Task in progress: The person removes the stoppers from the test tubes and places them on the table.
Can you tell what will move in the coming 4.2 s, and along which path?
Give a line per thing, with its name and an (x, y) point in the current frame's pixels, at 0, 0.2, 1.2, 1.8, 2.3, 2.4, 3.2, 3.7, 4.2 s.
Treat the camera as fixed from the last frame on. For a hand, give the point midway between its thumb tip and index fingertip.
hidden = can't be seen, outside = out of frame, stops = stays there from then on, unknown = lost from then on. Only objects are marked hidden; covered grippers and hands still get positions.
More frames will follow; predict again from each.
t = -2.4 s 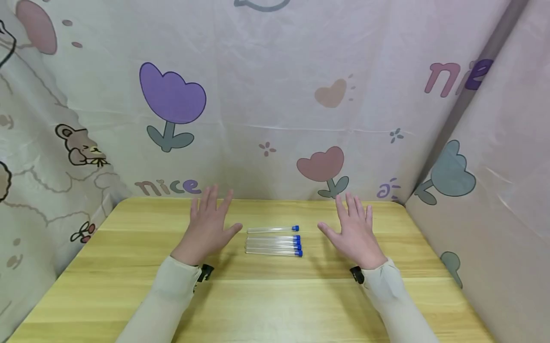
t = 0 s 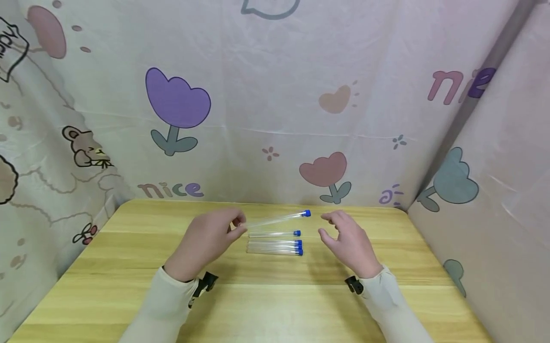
clear test tube: (274, 220) (274, 207) (281, 219) (280, 223) (284, 221) (283, 220) (286, 211) (292, 204) (304, 208)
blue stopper: (307, 213) (310, 203) (318, 220) (317, 225) (321, 222) (321, 221) (323, 218) (327, 213) (333, 212)
left hand: (237, 229) (238, 218) (243, 224) (244, 227) (248, 225) (247, 224) (242, 215) (241, 218) (238, 220)
right hand: (316, 225) (317, 220) (311, 224) (309, 230) (313, 226) (312, 226) (314, 222) (319, 216) (327, 214)

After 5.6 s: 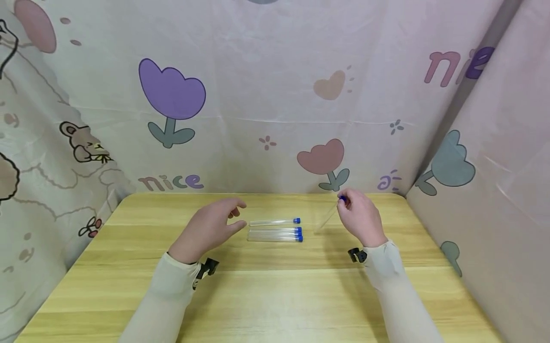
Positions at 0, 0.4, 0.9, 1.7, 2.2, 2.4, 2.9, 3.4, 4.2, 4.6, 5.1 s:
clear test tube: (327, 217) (325, 218) (310, 216) (281, 211) (281, 208) (281, 208) (283, 207) (279, 210) (280, 210) (280, 208) (274, 223)
blue stopper: (343, 198) (339, 200) (341, 198) (315, 208) stops
left hand: (240, 218) (239, 218) (241, 219) (248, 218) (247, 213) (246, 213) (246, 214) (245, 215) (245, 216) (245, 215) (242, 229)
right hand: (335, 200) (331, 202) (333, 200) (310, 212) (310, 212) (310, 213) (312, 209) (308, 214) stops

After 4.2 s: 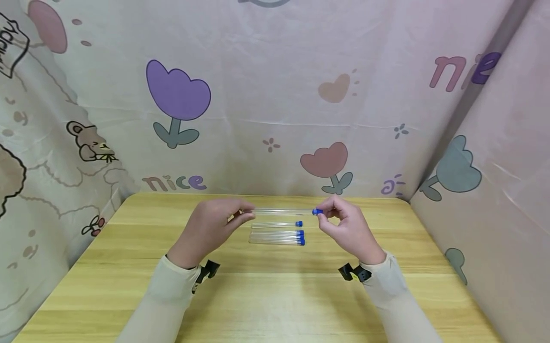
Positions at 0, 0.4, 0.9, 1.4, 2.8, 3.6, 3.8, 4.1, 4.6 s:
clear test tube: (283, 212) (283, 210) (277, 225) (278, 241) (278, 248) stops
blue stopper: (317, 212) (317, 209) (319, 211) (319, 213) (314, 215) (316, 215) (316, 218) (327, 215) (344, 229)
left hand: (247, 217) (247, 216) (244, 230) (250, 246) (249, 251) (238, 232) stops
right hand: (313, 216) (310, 214) (311, 217) (311, 218) (307, 220) (307, 216) (309, 222) (321, 220) (340, 236)

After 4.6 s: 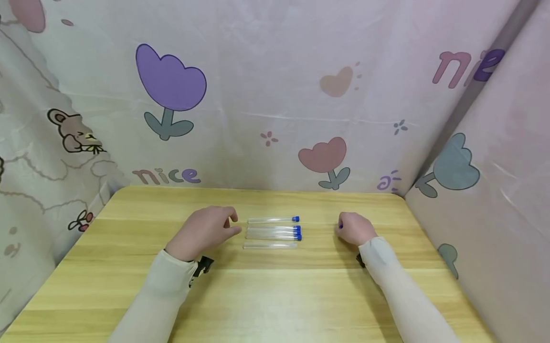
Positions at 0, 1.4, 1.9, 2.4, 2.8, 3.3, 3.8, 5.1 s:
left hand: (231, 230) (233, 237) (237, 223) (238, 221) (239, 220) (244, 222) (245, 224) (234, 223)
right hand: (337, 232) (339, 235) (329, 214) (305, 230) (307, 234) (307, 235) (307, 239) (301, 223)

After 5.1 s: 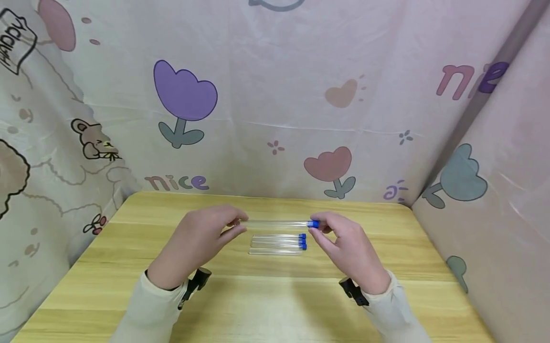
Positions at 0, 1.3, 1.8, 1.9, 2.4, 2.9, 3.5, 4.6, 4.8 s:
left hand: (240, 227) (240, 232) (239, 238) (238, 238) (239, 238) (241, 234) (241, 232) (238, 225) (238, 224)
right hand: (305, 229) (304, 233) (302, 238) (302, 240) (302, 234) (309, 233) stops

